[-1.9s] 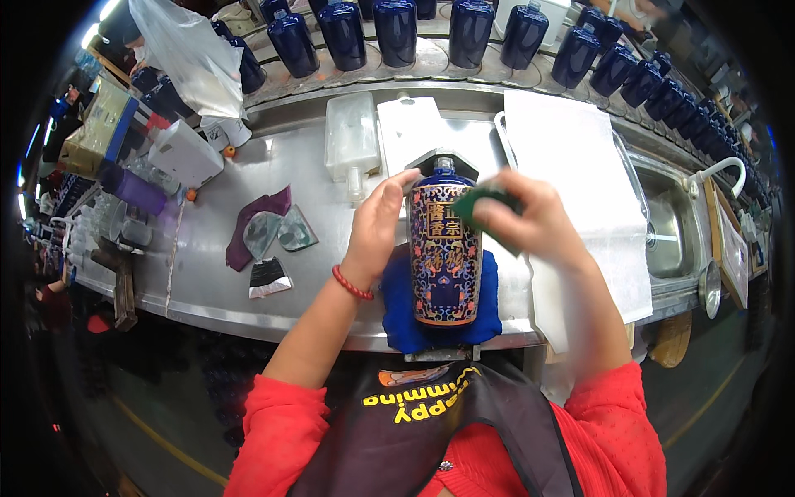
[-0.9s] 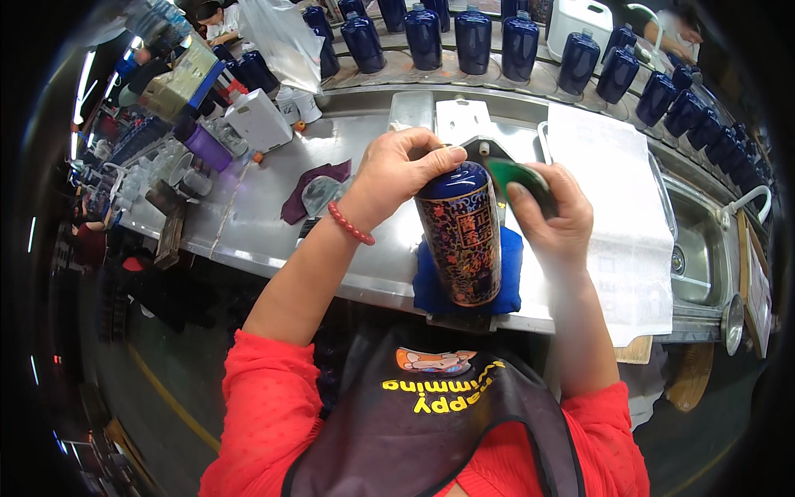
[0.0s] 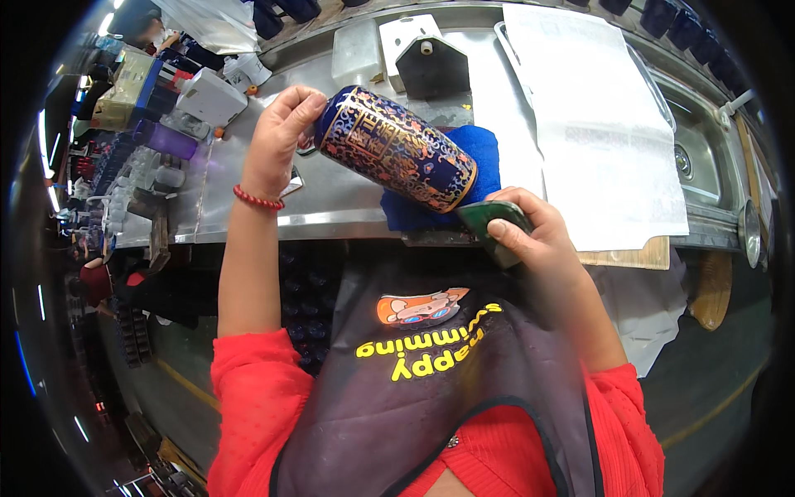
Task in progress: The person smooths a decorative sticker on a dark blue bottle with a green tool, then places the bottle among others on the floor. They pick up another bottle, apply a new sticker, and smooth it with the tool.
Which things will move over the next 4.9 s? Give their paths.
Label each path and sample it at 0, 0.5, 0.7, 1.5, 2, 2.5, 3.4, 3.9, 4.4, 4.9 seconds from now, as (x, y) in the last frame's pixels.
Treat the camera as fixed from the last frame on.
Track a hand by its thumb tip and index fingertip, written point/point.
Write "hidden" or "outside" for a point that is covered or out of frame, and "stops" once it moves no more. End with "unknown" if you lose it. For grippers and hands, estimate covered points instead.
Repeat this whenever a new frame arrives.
decorated dark blue bottle: (395, 148) (395, 151) (392, 154) (206, 267) (222, 295) (198, 315) hidden hidden hidden (316, 253)
green scraper: (494, 226) (493, 222) (500, 218) (327, 229) (302, 262) (255, 244) hidden hidden (299, 137) hidden
left hand: (319, 96)/(325, 104) (311, 119)/(320, 121) (315, 129)/(322, 125) (162, 249)/(165, 249) (186, 287)/(189, 290) (182, 303)/(179, 308) (319, 237)/(315, 241) (325, 244)/(321, 247) (334, 243)/(322, 245) (391, 281)/(386, 273)
right hand: (488, 229)/(483, 217) (496, 213)/(488, 204) (502, 210)/(494, 202) (323, 215)/(318, 208) (290, 253)/(292, 249) (249, 241)/(235, 236) (301, 236)/(276, 235) (297, 239)/(275, 237) (300, 131)/(284, 120) (353, 117)/(332, 107)

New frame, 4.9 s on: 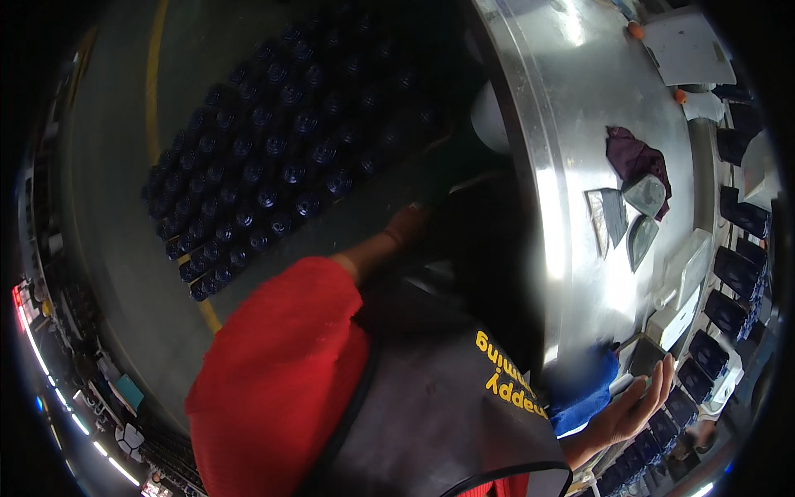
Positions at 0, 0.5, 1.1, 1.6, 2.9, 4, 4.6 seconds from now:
left hand: (426, 223)/(430, 210) (405, 215)/(404, 212) (402, 172)/(402, 167) (382, 118)/(383, 117) (339, 31)/(333, 23) (391, 41)/(386, 34) (360, 69)/(355, 61)
right hand: (647, 382)/(662, 361) (608, 291)/(622, 256) (546, 179)/(537, 120) (538, 160)/(540, 100) (516, 148)/(545, 100) (535, 161)/(551, 110) (543, 165)/(552, 112)

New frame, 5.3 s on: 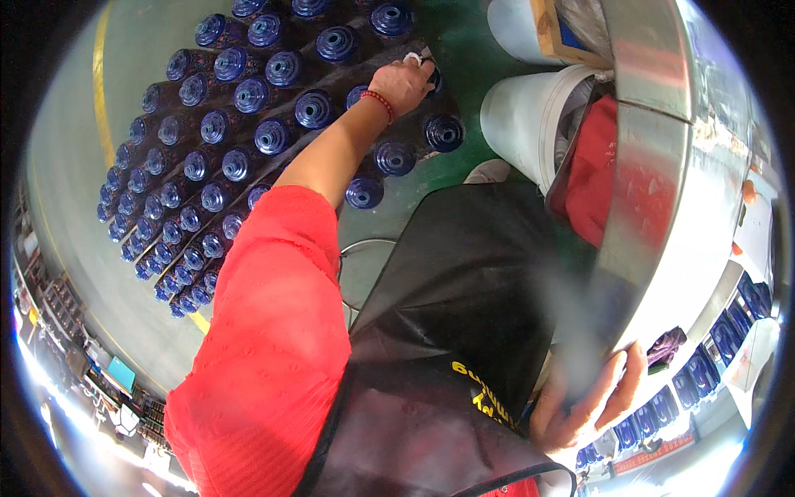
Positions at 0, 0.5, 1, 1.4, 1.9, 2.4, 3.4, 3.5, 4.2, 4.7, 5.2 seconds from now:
decorated dark blue bottle: (442, 133) (442, 133) (442, 133) (442, 133) (442, 133) (442, 133) (446, 114) (441, 114) (441, 114) (441, 107) hidden
decorated dark blue bottle: (426, 80) (425, 65) (415, 68) (415, 68) (415, 68) (415, 68) (415, 68) (415, 68) (419, 61) (412, 63) hidden
decorated dark blue bottle: (394, 159) (394, 159) (394, 159) (394, 159) (394, 150) (383, 128) (377, 132) (377, 132) (377, 132) hidden hidden
left hand: (428, 84)/(425, 68) (423, 65)/(418, 54) (372, 102)/(363, 89) (362, 89)/(353, 74) (394, 152)/(390, 139) (386, 131)/(376, 119) (447, 111)/(439, 97) (442, 95)/(432, 80) (423, 72)/(420, 60) (434, 105)/(433, 91) (437, 131)/(443, 104)
right hand: (577, 370)/(615, 349) (574, 366)/(613, 347) (570, 360)/(624, 340) (578, 359)/(625, 333) (580, 349)/(627, 325) (582, 348)/(626, 326) (569, 353)/(616, 328) (568, 353)/(614, 328) (571, 356)/(612, 329) (576, 346)/(615, 324) (528, 383)/(565, 353)

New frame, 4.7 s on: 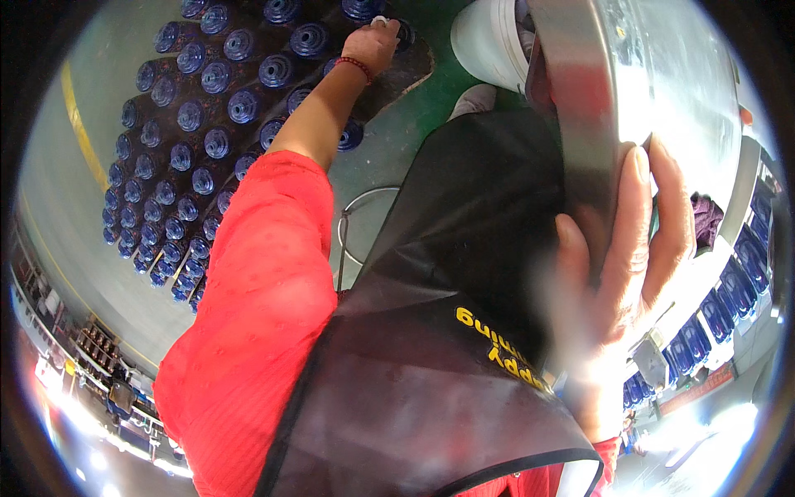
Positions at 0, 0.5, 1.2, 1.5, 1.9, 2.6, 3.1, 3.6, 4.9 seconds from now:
dark blue bottle: hidden hidden (734, 292) (726, 332) (629, 478) (619, 429) (620, 435) (595, 444) (595, 444)
white cover sheet: hidden hidden (595, 321) (595, 321) (595, 321) (595, 321) (595, 321) (595, 321) (634, 313)
left hand: (396, 40)/(391, 28) (405, 62)/(403, 35) (388, 231)/(394, 213) (558, 372)/(576, 357) (657, 455)/(672, 428) (662, 393)/(653, 381) (574, 397)/(631, 397) (572, 408)/(621, 411) (632, 368)/(636, 359)
right hand: (590, 210)/(621, 142) (536, 257)/(563, 182) (745, 294)/(751, 295) (742, 320)/(739, 327) (685, 443)/(682, 435) (645, 393)/(653, 362) (569, 396)/(605, 407) (618, 397)/(624, 393) (536, 424)/(544, 422)

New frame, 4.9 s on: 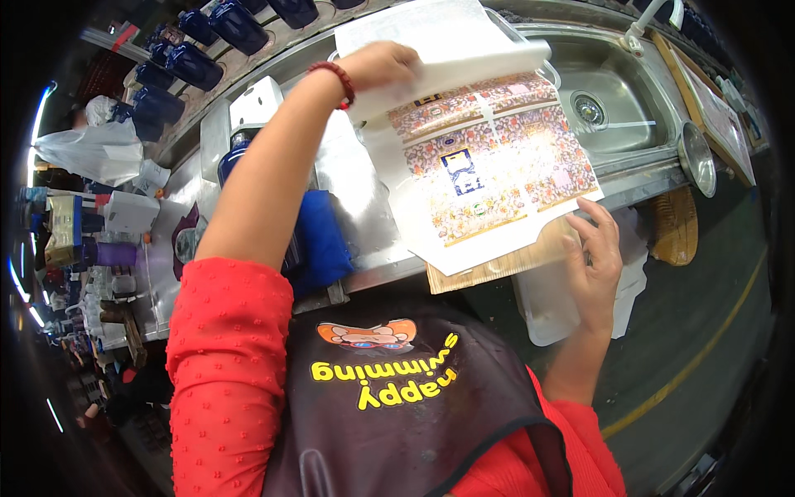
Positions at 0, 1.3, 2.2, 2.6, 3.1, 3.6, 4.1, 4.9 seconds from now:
dark blue bottle: (248, 174) (248, 174) (248, 174) (248, 174) (248, 174) (272, 200) (274, 191) (265, 189)
white cover sheet: (447, 56) (385, 20) hidden hidden hidden hidden hidden hidden
patterned decal sticker: hidden (397, 51) (397, 51) (397, 51) (393, 41) (349, 15) (372, 7) (365, 38)
left hand: (405, 73)/(405, 66) outside (514, 295)/(558, 272) (290, 256)/(291, 230) (241, 285)/(240, 268) (271, 262)/(245, 229) (292, 256)/(242, 216) (263, 251)/(243, 211)
right hand: (566, 236)/(567, 217) (553, 228)/(565, 192) (579, 256)/(573, 248) (425, 37)/(405, 15) (385, 24)/(384, 14) outside outside (360, 8)/(373, 1)

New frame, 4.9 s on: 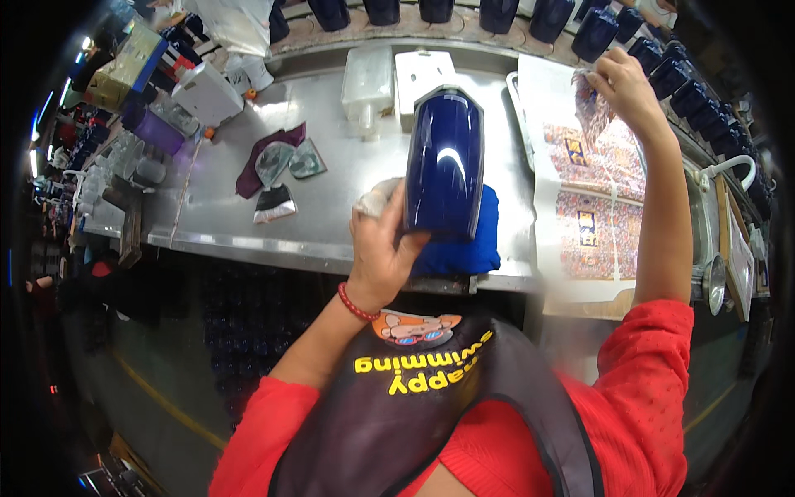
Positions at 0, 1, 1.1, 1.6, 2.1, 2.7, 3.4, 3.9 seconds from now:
patterned decal sticker: (593, 106) (545, 203) (522, 205) (474, 206) (452, 161) (453, 160) (453, 160) (452, 168)
left hand: (434, 232)/(409, 174) (491, 161)/(493, 121) (464, 166)/(464, 137) (408, 181)/(403, 174) (407, 123)/(402, 119) (415, 202)/(427, 164) (442, 213)/(437, 161) (405, 217)/(394, 216)
right hand: (591, 74)/(600, 75) (552, 149)/(580, 141) (548, 157)/(576, 150) (523, 171)/(542, 158) (474, 110)/(489, 115) (469, 106)/(480, 111) (474, 114)/(490, 113) (475, 116)/(492, 120)

